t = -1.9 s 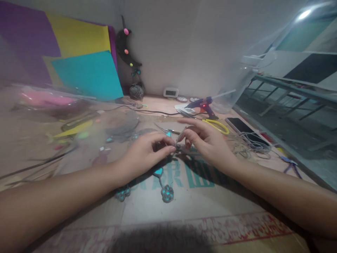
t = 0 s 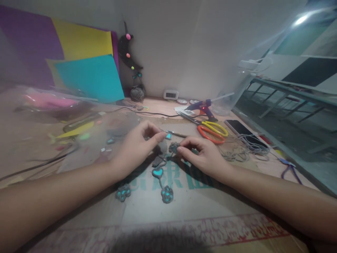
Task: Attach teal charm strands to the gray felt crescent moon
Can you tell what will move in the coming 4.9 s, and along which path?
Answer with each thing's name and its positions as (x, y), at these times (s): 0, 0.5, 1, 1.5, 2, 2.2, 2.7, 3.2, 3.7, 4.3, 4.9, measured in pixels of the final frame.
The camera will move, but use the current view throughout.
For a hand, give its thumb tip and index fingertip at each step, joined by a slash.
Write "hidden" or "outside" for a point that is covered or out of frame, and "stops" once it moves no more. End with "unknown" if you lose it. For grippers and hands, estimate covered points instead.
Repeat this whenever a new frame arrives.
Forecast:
gray felt paw charm on a string: (174, 148) (183, 137) (176, 144) (176, 146) (184, 138) (179, 142) (177, 144) (179, 143) (167, 133) (174, 116) (159, 141)
gray felt crescent moon with hanging loop and charm strands: (123, 124) (123, 124) (123, 124) (123, 124) (123, 124) (123, 124) (129, 127) (129, 89) (146, 24) (162, 47) (147, 32)
left hand: (167, 133)/(159, 136) (169, 137)/(162, 141) (170, 137)/(174, 140) (174, 146)/(171, 151) (161, 120)/(153, 129) (133, 108)/(129, 112) (138, 119)/(134, 113) (121, 75)/(125, 71) (136, 7)/outside (149, 27)/(153, 20) (137, 4)/outside
right hand: (178, 149)/(179, 153) (186, 138)/(189, 143) (181, 145)/(182, 148) (179, 146)/(181, 148) (187, 136)/(188, 141) (180, 141)/(182, 146) (178, 143)/(181, 149) (180, 140)/(182, 146) (171, 133)/(173, 136) (176, 115)/(176, 121) (164, 139)/(167, 142)

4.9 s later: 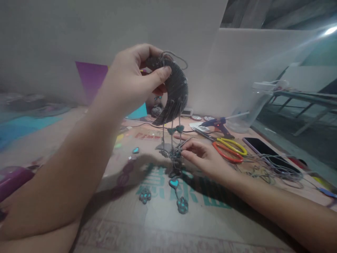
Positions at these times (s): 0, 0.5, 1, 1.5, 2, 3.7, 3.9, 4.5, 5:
gray felt paw charm on a string: (177, 154) (172, 154) (173, 153) (176, 165) (175, 161) (176, 154) (178, 151) (171, 160) (178, 156)
gray felt crescent moon with hanging loop and charm strands: (177, 90) (176, 87) (178, 88) (177, 91) (172, 101) hidden hidden (149, 134) (154, 108)
left hand: (171, 72)/(173, 66) (173, 70)/(175, 63) (171, 72)/(174, 66) (172, 75)/(173, 71) (165, 87)/(166, 82) (171, 158)/(161, 161) (170, 161)/(167, 160) (155, 138)/(144, 140) (155, 120)/(149, 120)
right hand: (181, 153)/(183, 156) (175, 155)/(178, 156) (176, 154)/(181, 156) (185, 159)/(182, 160) (180, 158)/(179, 161) (202, 120)/(201, 129) (192, 121)/(190, 128) (183, 136)/(186, 144) (190, 128)/(191, 133)

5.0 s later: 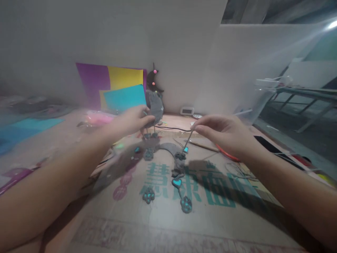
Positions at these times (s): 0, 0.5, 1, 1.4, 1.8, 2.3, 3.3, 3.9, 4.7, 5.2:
gray felt paw charm on a string: (181, 156) (194, 162) (204, 154) (196, 144) (188, 154) (190, 155) (194, 152) (193, 152) (192, 155) (190, 154)
gray felt crescent moon with hanging loop and charm strands: (156, 108) (188, 76) (179, 75) (184, 72) (191, 78) (196, 81) (198, 88) (196, 89) (195, 91) (194, 93)
left hand: (156, 119)/(151, 120) (191, 91)/(186, 93) (180, 91)/(181, 87) (184, 95)/(185, 89) (194, 99)/(190, 93) (195, 102)/(192, 95) (198, 103)/(195, 102) (195, 101)/(195, 102) stops
right hand: (193, 127)/(193, 132) (202, 124)/(199, 130) (206, 120)/(202, 124) (203, 123)/(200, 126) (199, 128)/(197, 132) (200, 127)/(197, 129) (201, 128)/(197, 128) (202, 131)/(197, 135) (201, 132)/(198, 136) (201, 133)/(199, 137)

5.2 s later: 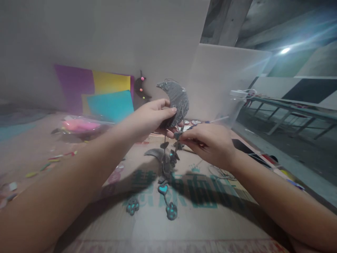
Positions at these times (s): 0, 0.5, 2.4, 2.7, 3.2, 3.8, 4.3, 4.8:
gray felt paw charm on a string: (173, 159) (176, 158) (170, 166) (167, 155) (163, 148) (152, 135) (159, 147) (158, 145)
gray felt crescent moon with hanging loop and charm strands: (179, 100) (141, 146) (145, 154) stops
scissors with red and yellow handles: (206, 149) (206, 149) (206, 149) (208, 145) (236, 107) (199, 145) (194, 148) (194, 149)
left hand: (176, 110)/(177, 112) (162, 132)/(161, 131) (176, 137)/(171, 145) (175, 136)/(171, 143) (171, 133)/(169, 139) (161, 121)/(158, 128) (170, 133)/(166, 137) (168, 133)/(165, 139)
right hand: (183, 139)/(182, 143) (184, 138)/(184, 140) (207, 143)/(202, 137) (208, 148)/(199, 140) (221, 115)/(219, 107) (196, 150)/(194, 155) (185, 152)/(185, 153) (183, 154)/(186, 156)

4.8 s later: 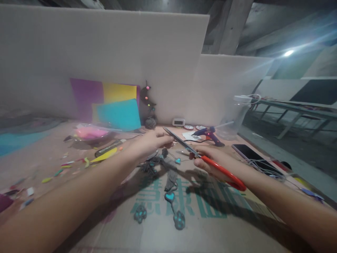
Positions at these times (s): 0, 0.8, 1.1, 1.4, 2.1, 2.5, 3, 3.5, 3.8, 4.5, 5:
gray felt paw charm on a string: (165, 152) (172, 157) (183, 163) (192, 168) (199, 183) stops
scissors with red and yellow handles: (200, 156) (210, 150) stops
teal and gray heart charm: (178, 161) (178, 161) (178, 161) (178, 161) (178, 161) (178, 161) (186, 155) (185, 156) (184, 157) (182, 162) (175, 144)
thin craft tool with wooden handle: (186, 155) (186, 155) (186, 155) (188, 155) (190, 155) (189, 150) (194, 150) stops
left hand: (174, 139)/(171, 145) (181, 145)/(178, 147) (188, 153)/(185, 154) (189, 159)/(192, 156) (167, 148)/(166, 150) (175, 156)/(176, 158) (183, 151)/(183, 154) (182, 150)/(182, 152) (186, 151)/(183, 149) (184, 157)/(179, 160) (178, 142)/(172, 147)
right hand: (189, 161)/(192, 163) (210, 151)/(206, 144) (196, 148)/(189, 143) (188, 168)/(183, 165) (195, 157)/(197, 154) (191, 152)/(193, 151) (200, 138)/(197, 138) (185, 157)/(187, 160) (187, 159)/(188, 162) (187, 163)/(188, 167) (208, 134)/(212, 141)

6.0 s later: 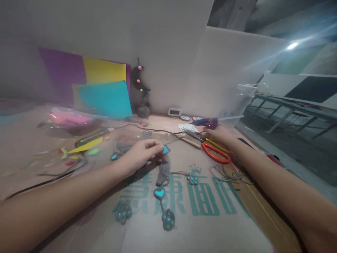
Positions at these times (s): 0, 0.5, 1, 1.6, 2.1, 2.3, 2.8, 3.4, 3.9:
blue hot glue gun: (207, 124) (213, 140) (206, 156) stops
right hand: (204, 129)/(206, 131) (201, 146)/(202, 147) (196, 166)/(199, 165) stops

